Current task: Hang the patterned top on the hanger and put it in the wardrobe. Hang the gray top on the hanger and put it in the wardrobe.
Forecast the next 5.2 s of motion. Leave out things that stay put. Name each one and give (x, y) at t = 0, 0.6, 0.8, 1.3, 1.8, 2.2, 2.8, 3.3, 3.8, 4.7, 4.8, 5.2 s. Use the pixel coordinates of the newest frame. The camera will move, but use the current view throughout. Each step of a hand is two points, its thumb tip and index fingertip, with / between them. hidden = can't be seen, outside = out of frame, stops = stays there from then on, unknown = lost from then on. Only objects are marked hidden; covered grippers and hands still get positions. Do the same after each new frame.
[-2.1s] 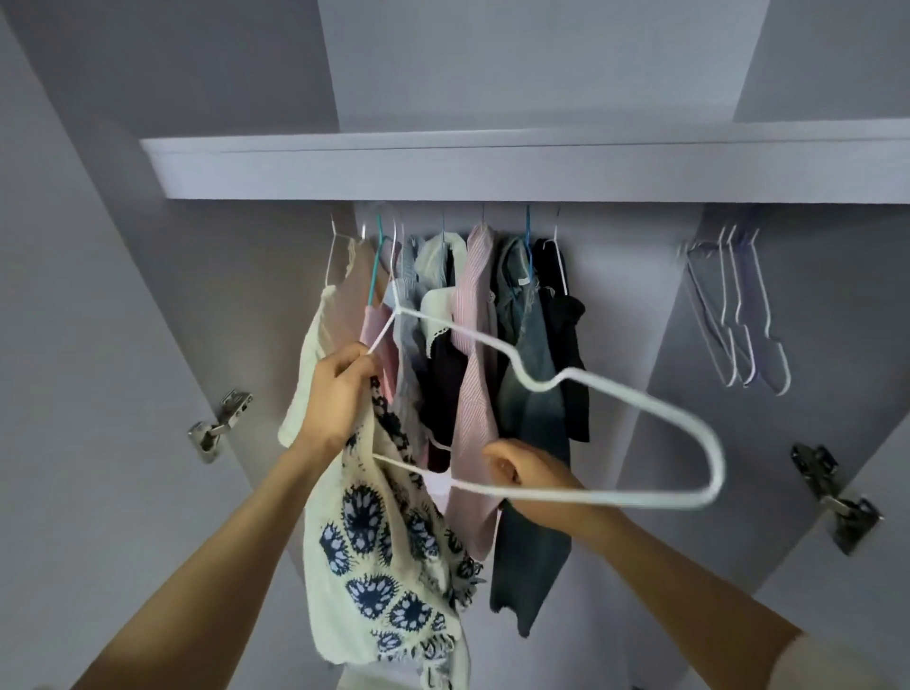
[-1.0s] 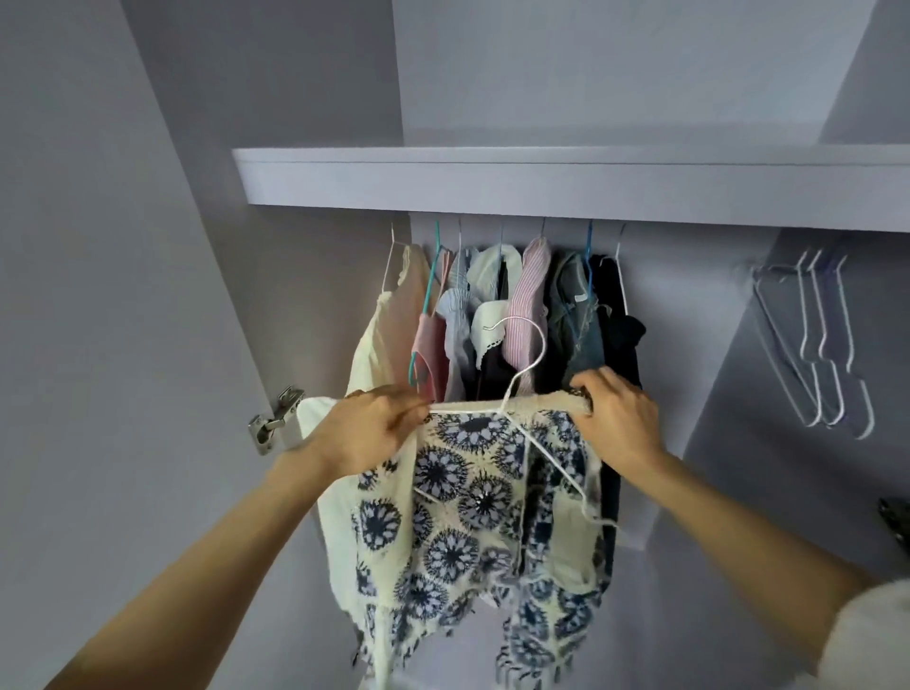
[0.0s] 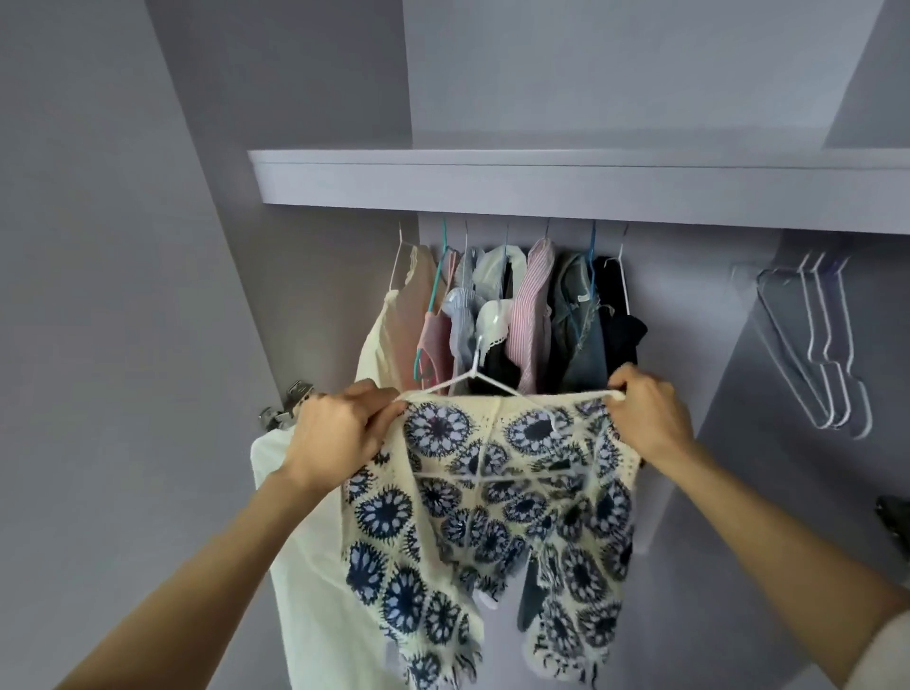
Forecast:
cream top with blue floral pattern: (476, 498) (446, 494) (447, 494) (490, 523) (661, 635) outside (680, 431) (651, 407) (645, 390) stops
white wire hanger: (476, 427) (441, 409) (456, 415) (513, 440) (700, 553) (811, 546) (705, 313) (651, 276) stops
left hand: (403, 396)/(399, 403) (373, 386)/(369, 393) (378, 391)/(382, 395) (429, 422)/(435, 409) (603, 487)/(608, 455) (649, 433)/(667, 395) (634, 379)/(644, 350) (615, 385)/(626, 357) (546, 410)/(555, 376) unknown
right hand: (613, 394)/(610, 385) (559, 426)/(552, 426) (530, 416)/(525, 401) (593, 443)/(587, 439) (816, 626)/(815, 639) outside (727, 353)/(728, 361) (661, 317)/(662, 315) (607, 415)/(596, 402) outside unknown

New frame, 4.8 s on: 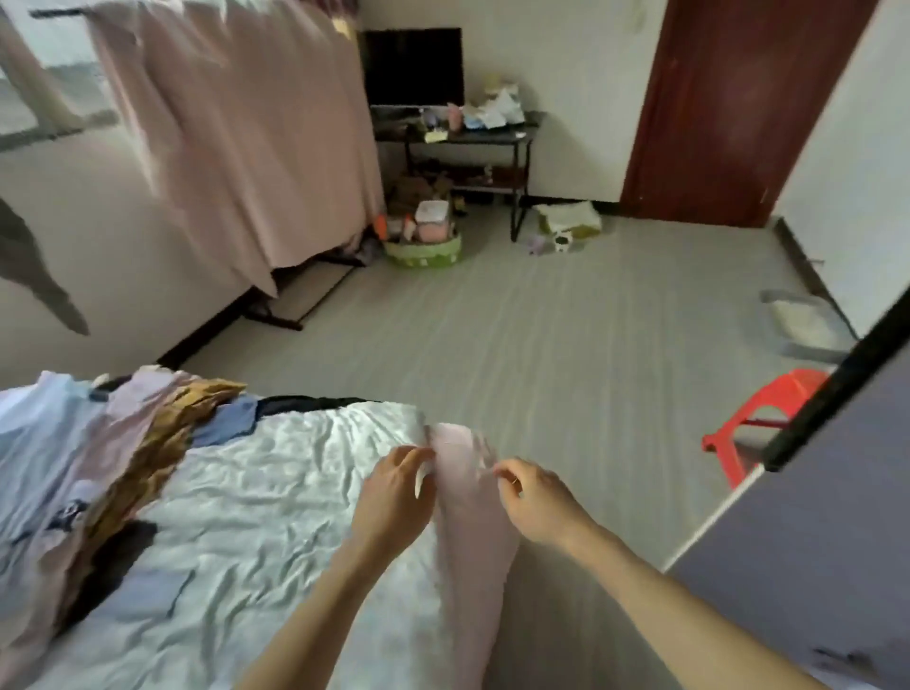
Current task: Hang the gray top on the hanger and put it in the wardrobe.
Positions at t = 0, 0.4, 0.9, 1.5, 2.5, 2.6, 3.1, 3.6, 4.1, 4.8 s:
gray top with dachshund print: (43, 477) (43, 477) (43, 477) (80, 489) (630, 460) (730, 479) outside outside hidden hidden
left hand: (430, 468)/(434, 444) (166, 575)/(166, 559) (2, 577)/outside (160, 532)/(162, 526) (608, 379)/(620, 405) (691, 368)/(698, 390) outside outside unknown
right hand: (502, 473)/(491, 468) (260, 505)/(256, 509) (148, 532)/(142, 534) (160, 492)/(160, 497) (654, 417)/(656, 419) (750, 420)/(764, 435) outside outside unknown

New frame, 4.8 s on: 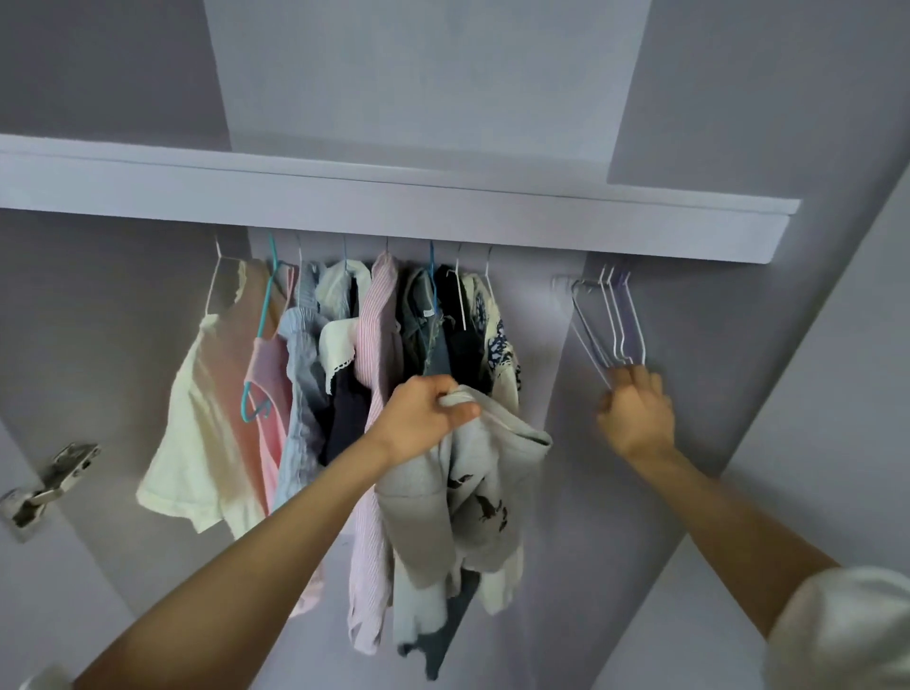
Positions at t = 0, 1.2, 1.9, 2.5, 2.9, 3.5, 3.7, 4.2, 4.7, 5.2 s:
gray top with dachshund print: (455, 498) (422, 550) outside (447, 653) (312, 685) (290, 646) (286, 611) (297, 579) (226, 593) (273, 591)
white wire hanger: (600, 327) (583, 334) (570, 460) (549, 442) (475, 441) (410, 375) (346, 448) (368, 435) (298, 467) (326, 467)
left hand: (478, 405)/(456, 415) (440, 425)/(417, 455) (504, 509)/(507, 518) (483, 501)/(482, 534) (385, 526)/(401, 524) (287, 524)/(314, 514) (251, 480)/(271, 449) (145, 496)/(175, 492) (193, 391)/(211, 403) outside/(45, 495)
right hand: (611, 403)/(614, 378) (615, 403)/(608, 392) (605, 603)/(583, 617) (561, 474)/(554, 464) (529, 445)/(534, 466) (448, 367)/(442, 403) (429, 393)/(421, 431) (449, 360)/(437, 402) (386, 430)/(364, 459) (350, 394)/(360, 416)

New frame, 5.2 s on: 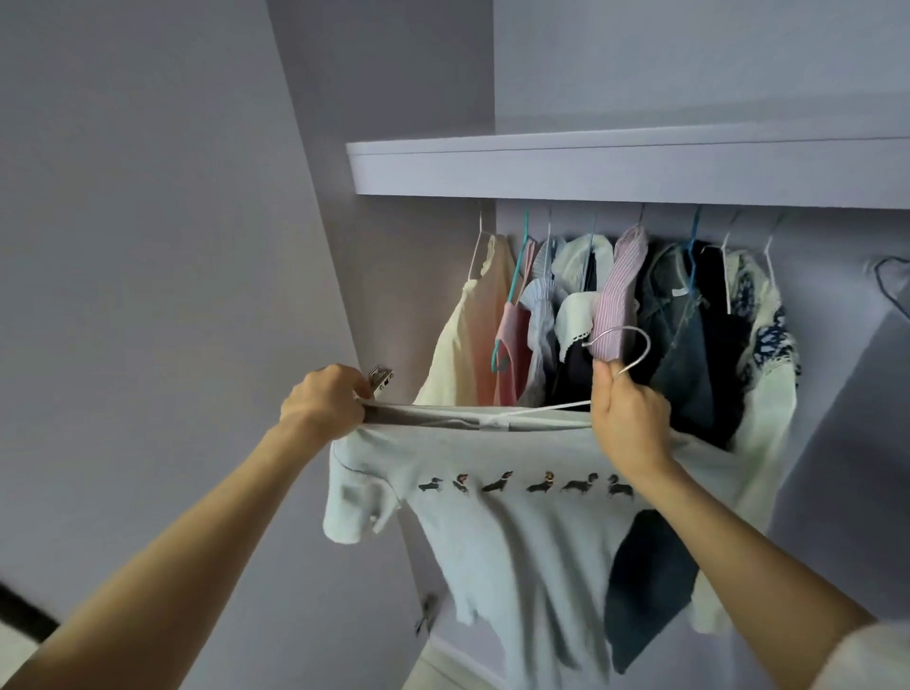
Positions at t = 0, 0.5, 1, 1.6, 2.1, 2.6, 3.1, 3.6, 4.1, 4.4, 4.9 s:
gray top with dachshund print: (519, 512) (499, 527) (510, 532) (457, 539) (426, 552) (461, 548) (683, 638) outside (845, 476) (826, 451) (817, 436)
white wire hanger: (569, 423) (533, 424) (521, 429) (470, 418) (441, 429) (470, 430) (665, 484) outside (877, 319) (843, 292) (836, 291)
left hand: (349, 403)/(377, 395) (390, 404)/(409, 398) (430, 436)/(429, 428) (389, 410)/(404, 418) (376, 411)/(382, 411) (406, 416)/(415, 427) (602, 456)/(612, 466) (768, 457)/(784, 441) (759, 406)/(780, 360) (753, 416)/(779, 367) (751, 420)/(771, 374)
right hand: (600, 361)/(600, 385) (529, 357)/(537, 371) (538, 356)/(542, 375) (626, 432)/(625, 450) (623, 457)/(629, 464) (655, 456)/(647, 417) (856, 609)/(854, 622) outside outside (889, 369)/(893, 352) (856, 369)/(860, 348)

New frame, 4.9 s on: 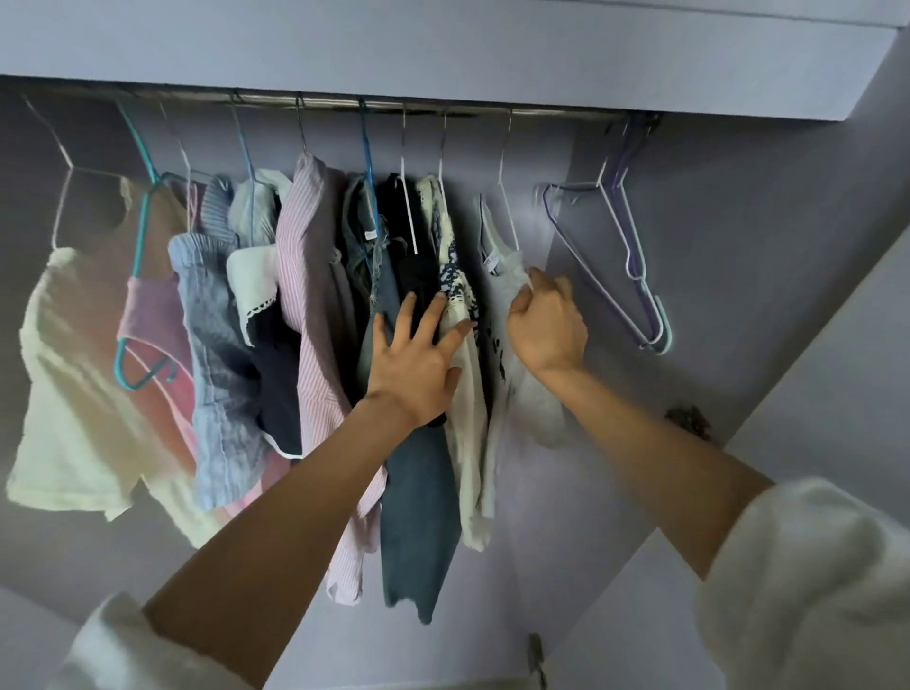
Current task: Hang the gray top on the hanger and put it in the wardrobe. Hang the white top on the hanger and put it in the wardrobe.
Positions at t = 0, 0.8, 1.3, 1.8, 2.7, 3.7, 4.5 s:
right hand: (528, 291)/(530, 269) outside unknown

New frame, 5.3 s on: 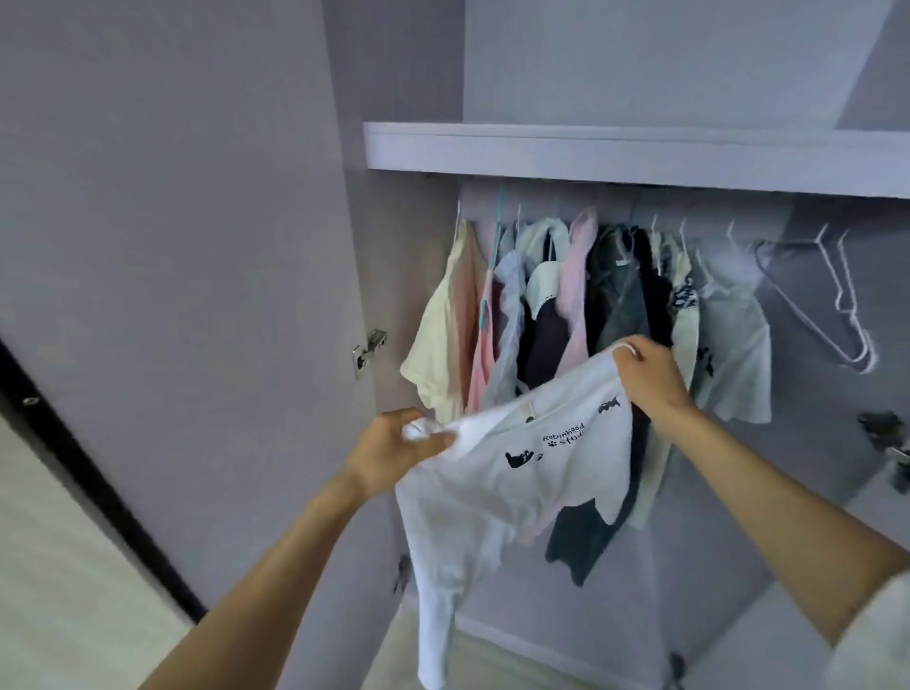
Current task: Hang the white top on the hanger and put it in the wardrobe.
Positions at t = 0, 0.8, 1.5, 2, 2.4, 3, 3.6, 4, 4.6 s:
white T-shirt with black print: (512, 477) (713, 375) (687, 361) (629, 443) (667, 475) (646, 437) (539, 403) (517, 413) (528, 392)
white wire hanger: (815, 296) (833, 262) (830, 258) (780, 354) (741, 356) (723, 301) (615, 286) (608, 252) (574, 311)
left hand: (456, 438)/(439, 440) (660, 316)/(645, 315) (656, 303)/(635, 312) (624, 374)/(621, 377) (693, 387)/(708, 394) (641, 367)/(645, 371) (539, 282)/(560, 287) (494, 303)/(517, 305) (445, 293)/(458, 282)
right hand: (623, 354)/(606, 359) (820, 336)/(822, 320) (832, 309)/(833, 297) (776, 462)/(766, 462) (759, 491)/(750, 494) (754, 326)/(752, 338) (625, 316)/(629, 323) (636, 275)/(629, 290) (617, 303)/(608, 318)

